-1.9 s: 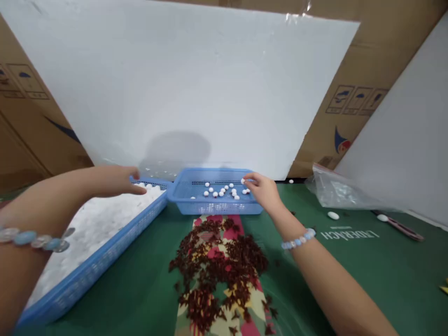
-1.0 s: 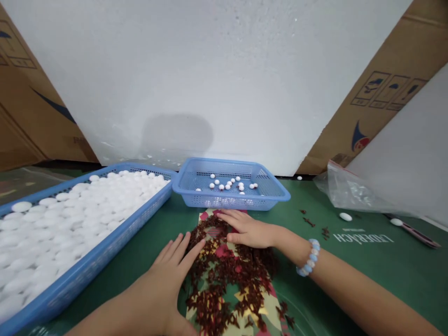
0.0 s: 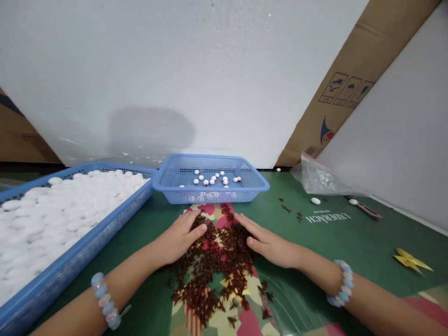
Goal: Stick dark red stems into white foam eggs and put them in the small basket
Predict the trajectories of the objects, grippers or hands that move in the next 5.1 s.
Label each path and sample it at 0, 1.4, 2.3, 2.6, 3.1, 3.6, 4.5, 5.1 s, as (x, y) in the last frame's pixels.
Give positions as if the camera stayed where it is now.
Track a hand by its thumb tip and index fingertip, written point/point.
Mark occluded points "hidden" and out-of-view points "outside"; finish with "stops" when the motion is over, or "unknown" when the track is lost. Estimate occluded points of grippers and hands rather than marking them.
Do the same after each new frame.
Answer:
pile of dark red stems: (216, 264) (211, 262) (216, 253) stops
white foam egg: hidden hidden hidden hidden hidden (238, 180) (246, 186) (258, 192)
dark red stem: hidden hidden hidden hidden hidden (288, 159) (286, 186) (290, 206)
left hand: (210, 222)/(201, 209) (200, 222)/(210, 215) (60, 238)/(68, 242) (46, 240)/(40, 254) (96, 223)/(92, 222) (242, 185)/(224, 163) (251, 190)/(247, 174) (261, 200)/(264, 179)
right hand: (244, 243)/(233, 218) (213, 219)/(209, 215) (224, 225)/(216, 231) (226, 218)/(216, 221) (221, 214)/(210, 206) (287, 155)/(286, 150) (273, 192)/(298, 185) unknown

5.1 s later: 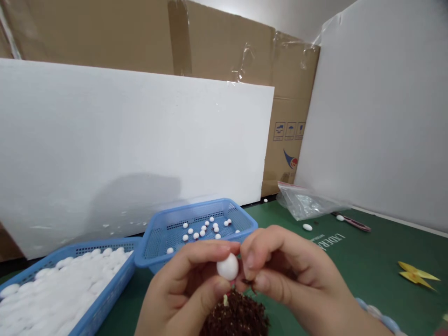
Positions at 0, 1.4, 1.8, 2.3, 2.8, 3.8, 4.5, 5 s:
white foam egg: (227, 267) (212, 259) (214, 261) (207, 253) (214, 242) (216, 229) hidden hidden
dark red stem: (249, 282) (217, 260) (219, 264) hidden hidden hidden hidden hidden
left hand: (232, 274)/(230, 254) (216, 258)/(216, 256) (218, 263)/(219, 261) (210, 245)/(207, 255) (213, 247)/(210, 239) (197, 244)/(196, 220) outside outside
right hand: (245, 280)/(253, 278) (213, 258)/(220, 252) (215, 263)/(219, 256) (208, 262)/(206, 253) (216, 237)/(214, 251) (221, 233)/(213, 225) outside outside

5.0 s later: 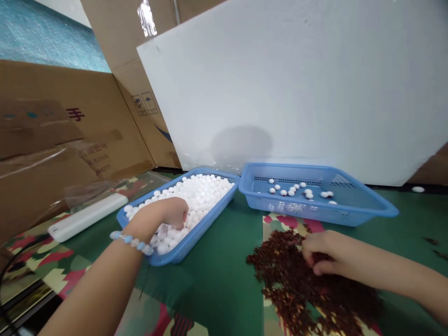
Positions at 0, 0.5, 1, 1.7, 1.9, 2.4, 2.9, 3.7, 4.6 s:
white foam egg: hidden (237, 159) (327, 164) (321, 175) (335, 177) (336, 174) (341, 171) (361, 175) (381, 170)
dark red stem: hidden hidden (377, 177) (356, 188) (361, 185) hidden hidden (389, 183) (400, 178)
left hand: (189, 222)/(182, 225) (243, 163)/(238, 162) (340, 168)/(332, 160) (330, 182)/(318, 171) (343, 185)/(336, 172) (343, 174)/(329, 169) (354, 182)/(345, 162) (362, 184)/(354, 146) (385, 184)/(373, 153)
right hand: (316, 265)/(317, 273) (318, 232)/(327, 235) (375, 178)/(380, 173) (351, 195)/(363, 190) (357, 185)/(383, 188) (358, 193)/(360, 190) (371, 193)/(379, 178) (384, 188)/(421, 166) (391, 184)/(422, 162)

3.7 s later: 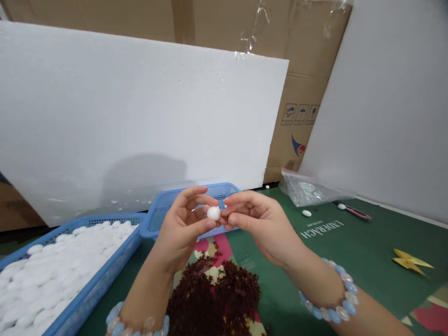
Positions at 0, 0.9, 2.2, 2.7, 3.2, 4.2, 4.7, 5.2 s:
white foam egg: (214, 214) (217, 210) (229, 213) (231, 220) (230, 225) (232, 225) (218, 207) (231, 215)
dark red stem: (223, 219) (227, 214) (237, 214) (251, 214) (254, 216) (259, 223) (252, 215) (245, 221)
left hand: (216, 220)/(205, 191) (224, 219)/(209, 199) (232, 213)/(224, 200) (237, 226)/(222, 195) (232, 236)/(229, 215) (242, 242)/(229, 211) (232, 216)/(214, 195) (236, 221)/(232, 201)
right hand: (226, 221)/(230, 205) (226, 218)/(231, 202) (240, 213)/(242, 221) (250, 215)/(261, 224) (249, 225)/(271, 218) (256, 220)/(269, 228) (251, 216)/(260, 214) (251, 219)/(251, 232)

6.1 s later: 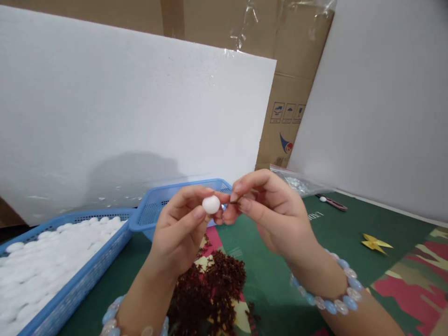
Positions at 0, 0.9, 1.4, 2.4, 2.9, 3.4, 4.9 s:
white foam egg: (211, 204) (211, 218) (209, 218) (212, 220) (215, 220) (212, 220) (201, 206)
dark red stem: (234, 202) (238, 210) (232, 220) (230, 224) (230, 224) hidden (223, 213)
left hand: (211, 208)/(210, 196) (209, 218)/(216, 205) (213, 220)/(212, 196) (211, 219)/(212, 207) (214, 219)/(211, 212) (215, 224)/(214, 222) (198, 203)/(201, 192)
right hand: (234, 203)/(241, 199) (237, 208)/(252, 213) (237, 217)/(236, 224) (240, 220)/(237, 230) (238, 215)/(224, 222) (233, 212)/(215, 209) (222, 221)/(229, 216)

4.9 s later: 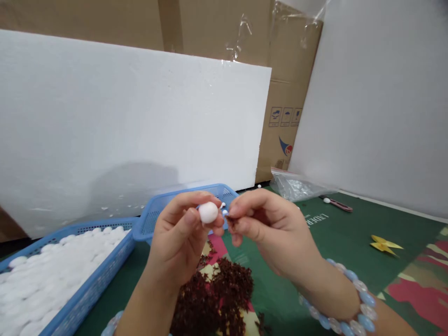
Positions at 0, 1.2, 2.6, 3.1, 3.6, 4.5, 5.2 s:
white foam egg: (208, 213) (226, 221) (263, 240) (235, 212) (237, 213) (236, 222) (230, 210)
dark red stem: (230, 218) (239, 226) hidden (237, 200) (238, 204) (237, 212) hidden
left hand: (205, 210)/(207, 199) (224, 225)/(229, 211) (255, 254)/(272, 235) (245, 224)/(230, 213) (243, 223)/(233, 224) (250, 230)/(233, 236) (228, 214)/(221, 195)
right hand: (229, 226)/(236, 222) (234, 224)/(246, 228) unknown

